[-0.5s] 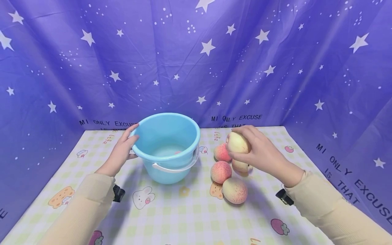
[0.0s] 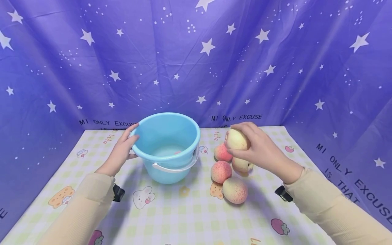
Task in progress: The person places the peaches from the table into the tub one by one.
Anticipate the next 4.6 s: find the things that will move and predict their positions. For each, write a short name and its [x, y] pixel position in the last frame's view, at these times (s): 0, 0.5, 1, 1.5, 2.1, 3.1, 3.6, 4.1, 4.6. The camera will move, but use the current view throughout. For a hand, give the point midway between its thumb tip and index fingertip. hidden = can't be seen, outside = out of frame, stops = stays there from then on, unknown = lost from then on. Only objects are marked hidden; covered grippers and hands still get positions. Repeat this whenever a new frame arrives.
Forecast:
pale yellow peach with pink blush: [236, 140] [234, 136] [232, 134] [229, 131] [224, 129] [218, 127] [215, 127] [211, 127] [207, 126]
right hand: [235, 139] [233, 136] [230, 133] [227, 131] [222, 128] [217, 126] [213, 126] [210, 127] [205, 127]

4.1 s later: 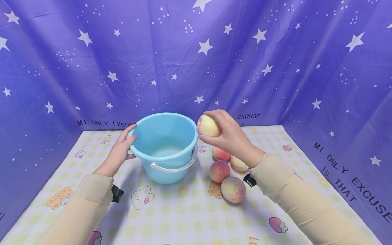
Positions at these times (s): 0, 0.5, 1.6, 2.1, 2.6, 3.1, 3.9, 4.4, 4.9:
pale yellow peach with pink blush: [208, 127] [204, 126] [198, 124] [193, 124] [188, 124] [184, 122] [178, 121] [175, 120] [171, 121]
right hand: [207, 126] [203, 126] [195, 124] [191, 124] [186, 124] [182, 122] [176, 120] [172, 120] [169, 120]

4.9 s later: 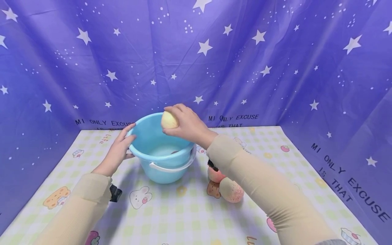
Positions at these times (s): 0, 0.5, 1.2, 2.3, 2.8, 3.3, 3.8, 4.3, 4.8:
pale yellow peach with pink blush: [170, 120] [165, 121] [159, 146] hidden hidden hidden hidden hidden hidden
right hand: [168, 120] [163, 121] [163, 121] [178, 120] [186, 121] [192, 123] [201, 123] [208, 127] [212, 131]

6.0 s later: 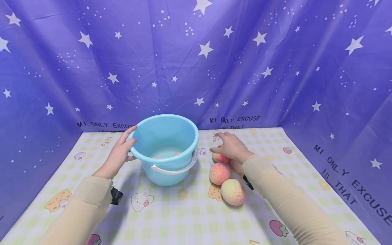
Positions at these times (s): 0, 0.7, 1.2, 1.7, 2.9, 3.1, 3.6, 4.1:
right hand: [218, 142] [220, 147] [221, 149] [222, 151] [221, 151] [222, 151] [222, 149] [222, 147]

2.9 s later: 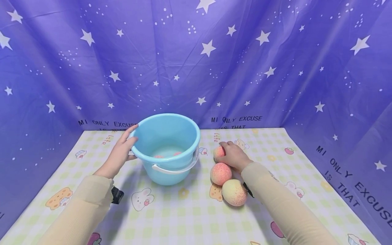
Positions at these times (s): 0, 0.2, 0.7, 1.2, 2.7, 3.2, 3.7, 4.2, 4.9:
red and yellow peach: [222, 154] [222, 154] [222, 153] [222, 149] [223, 141] [223, 138] [222, 135] [222, 133] [219, 129]
right hand: [223, 151] [223, 151] [224, 149] [223, 147] [225, 137] [226, 135] [224, 132] [224, 130] [221, 127]

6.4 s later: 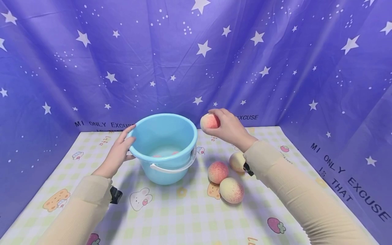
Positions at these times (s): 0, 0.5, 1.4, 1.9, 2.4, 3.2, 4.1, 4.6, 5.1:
red and yellow peach: [209, 122] [206, 120] [198, 119] [193, 119] [188, 120] [179, 122] [171, 125] [168, 125] [164, 146]
right hand: [211, 121] [208, 119] [199, 117] [194, 117] [189, 118] [179, 120] [172, 123] [168, 123] [167, 124]

